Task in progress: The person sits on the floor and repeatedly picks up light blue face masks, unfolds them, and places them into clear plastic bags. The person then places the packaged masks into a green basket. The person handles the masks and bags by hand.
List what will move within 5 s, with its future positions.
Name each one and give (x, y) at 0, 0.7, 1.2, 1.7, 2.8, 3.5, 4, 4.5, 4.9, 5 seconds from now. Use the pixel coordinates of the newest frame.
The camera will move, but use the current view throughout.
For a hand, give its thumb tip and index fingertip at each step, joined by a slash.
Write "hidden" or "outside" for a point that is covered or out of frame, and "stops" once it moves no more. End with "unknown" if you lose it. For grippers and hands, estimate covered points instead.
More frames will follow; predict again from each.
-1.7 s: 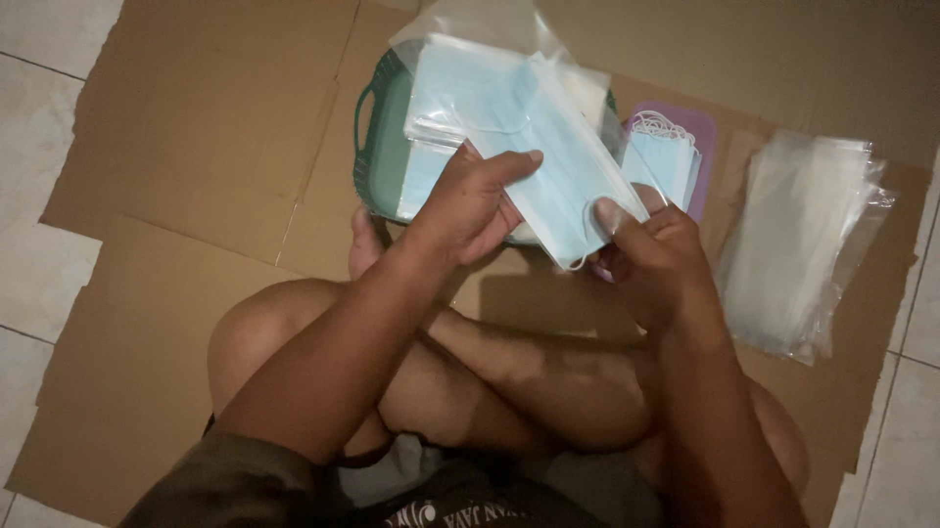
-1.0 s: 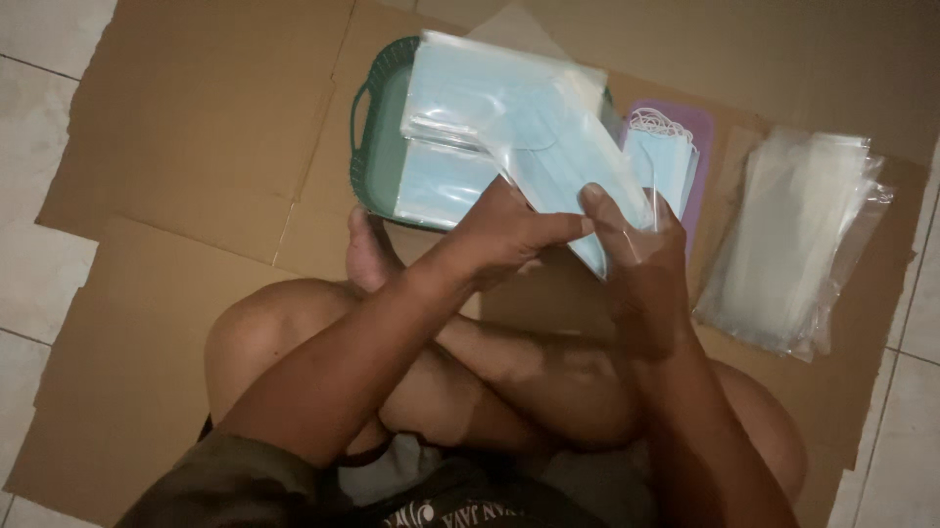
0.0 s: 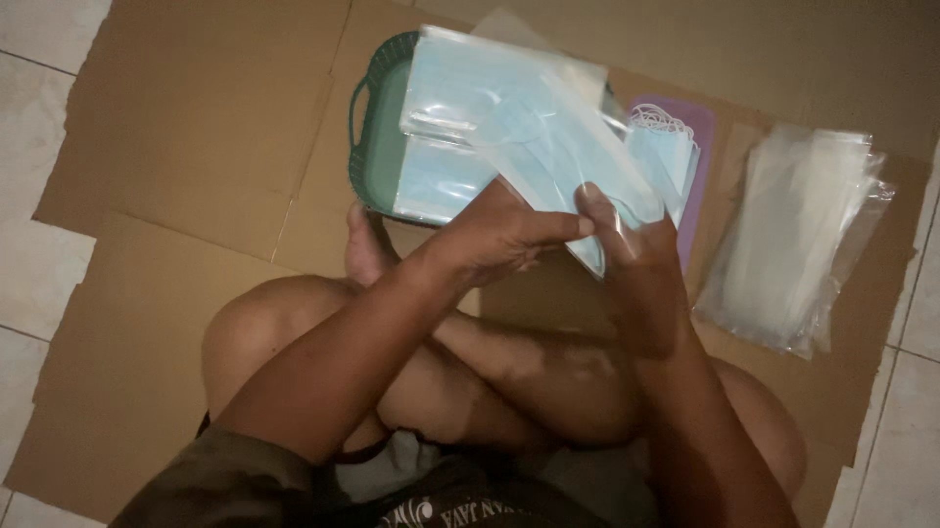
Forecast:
light blue face mask: (570, 169) (569, 153) (543, 146) (518, 129) (538, 123) (501, 138) (499, 124) (503, 115) stops
clear plastic bag: (558, 150) (559, 138) (531, 129) (500, 114) (528, 127) (495, 147) (497, 142) (509, 147) (512, 153) (514, 153)
left hand: (600, 218)/(602, 195) (576, 235)/(580, 194) (557, 208)/(562, 161) (528, 184)/(533, 142) (534, 180)/(555, 137) (455, 85)/(545, 66) (470, 97)/(555, 81) (489, 124)/(553, 82) (502, 134)/(562, 85) (504, 135)/(565, 86)
right hand: (574, 187)/(589, 178) (596, 177)/(608, 172) (622, 185)/(684, 201) (572, 216)/(590, 210) (555, 222)/(543, 217) (530, 252)/(513, 222) (524, 240)/(511, 207) (531, 242)/(517, 200) (524, 240)/(518, 190) (532, 231)/(521, 188)

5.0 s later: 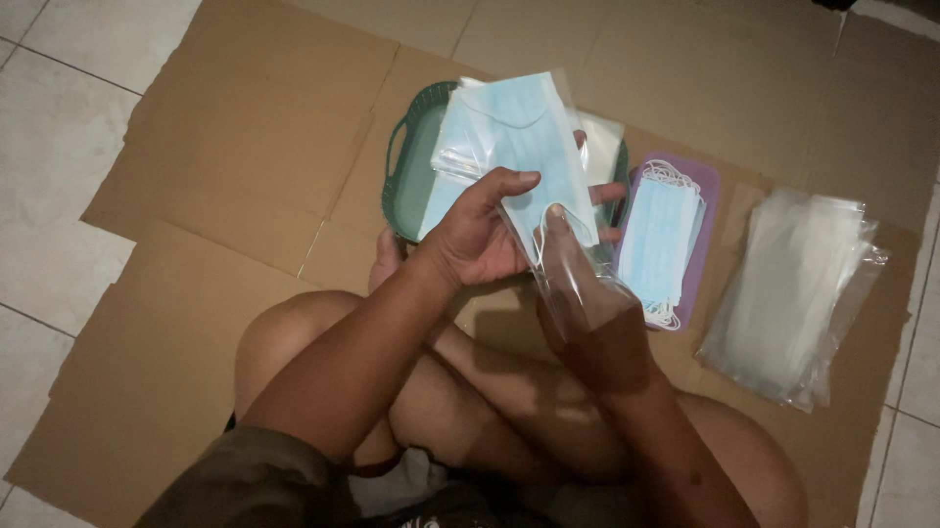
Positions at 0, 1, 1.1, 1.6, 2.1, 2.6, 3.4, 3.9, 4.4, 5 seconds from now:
light blue face mask: (536, 163) (579, 217) (582, 218) (576, 280) (579, 297) (590, 302) (549, 234) (580, 264) (604, 267) (614, 286)
clear plastic bag: (542, 197) (572, 245) (573, 247) (571, 297) (574, 311) (585, 312) (549, 234) (580, 264) (612, 247) (622, 264)
left hand: (535, 181)/(589, 143) (558, 192)/(562, 191) (553, 193)/(555, 196) (573, 214)/(572, 212) (589, 220)/(595, 218) (592, 225)/(598, 221) (535, 158)/(530, 166) (578, 249)/(585, 247) (590, 216)/(586, 189) (597, 217)/(597, 221)
right hand: (552, 266)/(548, 227) (605, 247)/(613, 269) (601, 251)/(610, 269) (604, 231)/(617, 247) (624, 233)/(617, 240) (632, 232)/(626, 233) (615, 251)/(620, 265) (633, 264)/(615, 265) (653, 224)/(659, 231) (652, 226)/(660, 226)

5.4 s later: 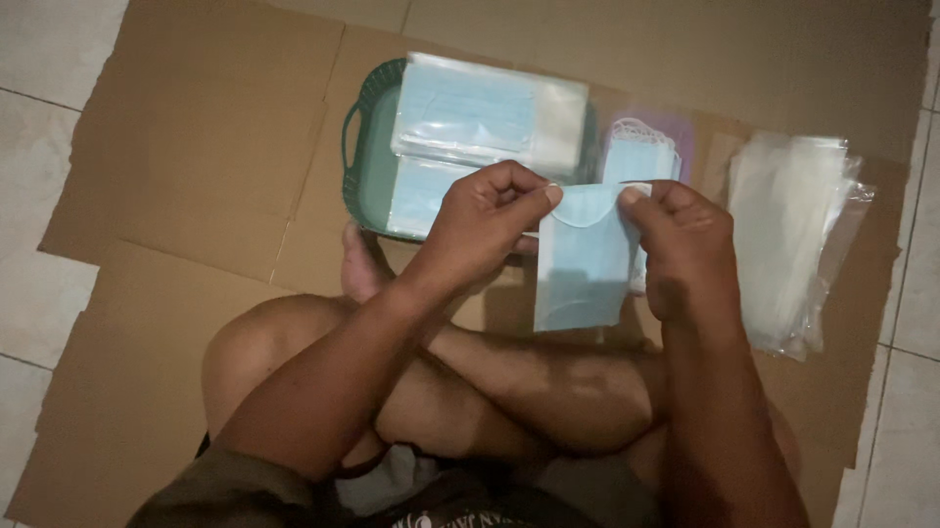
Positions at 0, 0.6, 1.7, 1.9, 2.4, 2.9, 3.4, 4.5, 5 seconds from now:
light blue face mask: (586, 257) (566, 278) (581, 136) (533, 146) (566, 229) (558, 260) (559, 250) (581, 223) (553, 286)
clear plastic bag: (592, 235) (566, 278) (553, 119) (497, 124) (570, 197) (563, 243) (561, 224) (562, 228) (544, 292)
left hand: (552, 190)/(553, 194) (562, 268)/(575, 202) (528, 152)/(482, 92) (489, 120)/(515, 122) (573, 235)/(578, 221) (572, 208)/(574, 196) (543, 183)/(546, 175) (494, 184)/(490, 198) (591, 211)/(591, 200)
right hand: (624, 192)/(625, 195) (566, 256)/(573, 259) (666, 190)/(664, 176) (576, 198)/(561, 196) (619, 192)/(624, 180) (581, 205)/(593, 205) (609, 198)/(605, 207) (692, 196)/(681, 178) (595, 215)/(597, 225)

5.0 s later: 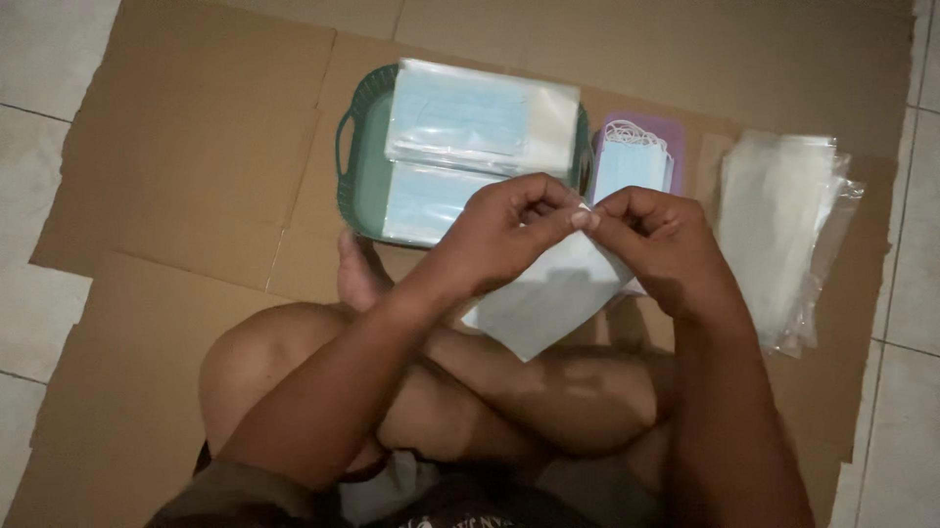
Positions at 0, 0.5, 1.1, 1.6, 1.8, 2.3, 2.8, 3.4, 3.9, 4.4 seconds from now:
light blue face mask: (549, 290) (547, 260) (509, 258) (465, 211) (487, 212) (486, 186) (483, 175) (449, 221) (424, 226) (424, 226)
clear plastic bag: (540, 296) (528, 272) (542, 258) (502, 210) (517, 211) (507, 178) (512, 170) (477, 214) (468, 214) (468, 214)
left hand: (585, 215)/(585, 204) (527, 172)/(532, 175) (565, 199)/(561, 199) (450, 115)/(443, 134) (462, 123)/(457, 134) (452, 152)/(438, 96) (452, 140)/(457, 96) (408, 192)/(389, 134) (457, 281)/(460, 241) (460, 280)/(468, 245)
right hand: (589, 218)/(591, 228) (615, 207)/(609, 208) (565, 215)/(557, 211) (614, 224)/(604, 232) (614, 225)/(617, 201) (591, 211)/(581, 209) (621, 186)/(631, 163) (535, 237)/(542, 202) (489, 276)/(500, 242) (501, 294)/(510, 243)

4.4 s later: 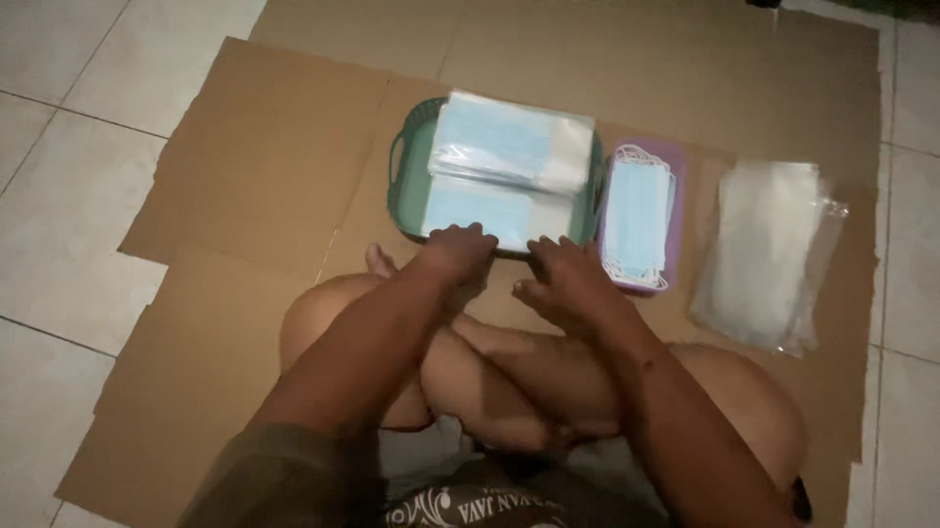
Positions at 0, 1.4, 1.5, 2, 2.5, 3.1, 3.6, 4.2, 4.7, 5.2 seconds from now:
light blue face mask: (637, 217) (634, 217) (631, 218) (625, 221) (540, 212) (557, 260) (556, 261) (566, 229) (568, 251) (562, 252)
left hand: (482, 277)/(490, 249) (510, 270)/(520, 254) (511, 269)/(520, 253) (519, 277)/(526, 259) (533, 195)/(532, 190) (568, 209)/(571, 209) (566, 217)/(566, 213) (568, 245)/(572, 198) (580, 219)/(579, 202) (552, 193)/(558, 202)
right hand: (519, 287)/(527, 246) (633, 245)/(630, 244) (634, 244)/(636, 245) (642, 242)/(642, 244) (518, 276)/(526, 271) (581, 217)/(580, 220) (560, 240)/(567, 248) (587, 230)/(570, 228) (564, 211)/(573, 215) (596, 202)/(585, 232)

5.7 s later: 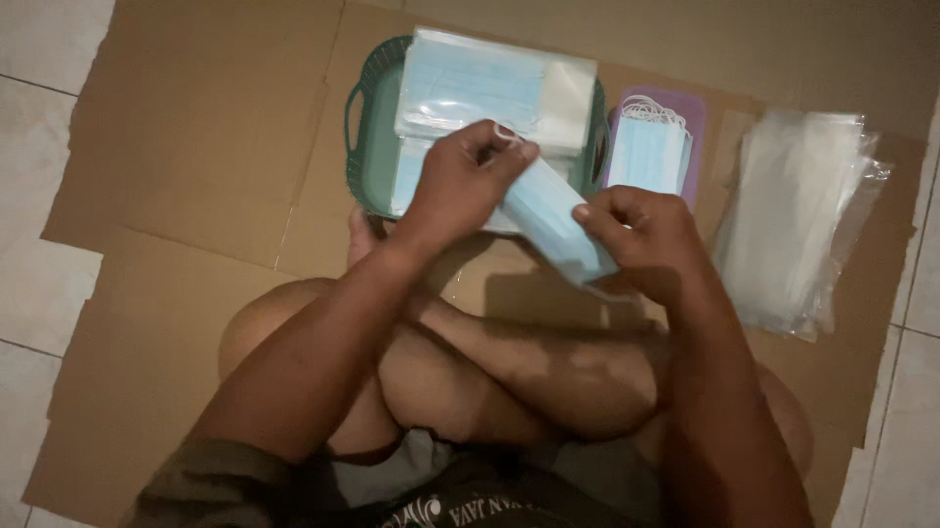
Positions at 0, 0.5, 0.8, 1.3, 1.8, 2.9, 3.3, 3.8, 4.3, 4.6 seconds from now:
light blue face mask: (552, 217) (542, 194) (583, 231) (565, 218) (588, 211) (571, 233) (563, 235) (571, 238) (560, 176) (567, 212)
left hand: (526, 147)/(524, 152) (489, 117)/(481, 121) (580, 247)/(594, 172) (566, 201)/(565, 182) (612, 240)/(594, 159) (593, 175)/(602, 176) (562, 173)/(571, 170) (590, 200)/(581, 154) (500, 111)/(497, 119) (567, 233)/(592, 160)
right hand: (584, 208)/(583, 221) (619, 196)/(615, 196) (590, 216)/(585, 215) (590, 188)/(597, 178) (624, 176)/(613, 168) (605, 180)/(613, 185) (608, 176)/(601, 188) (584, 195)/(582, 217) (656, 182)/(647, 175) (594, 214)/(582, 204)

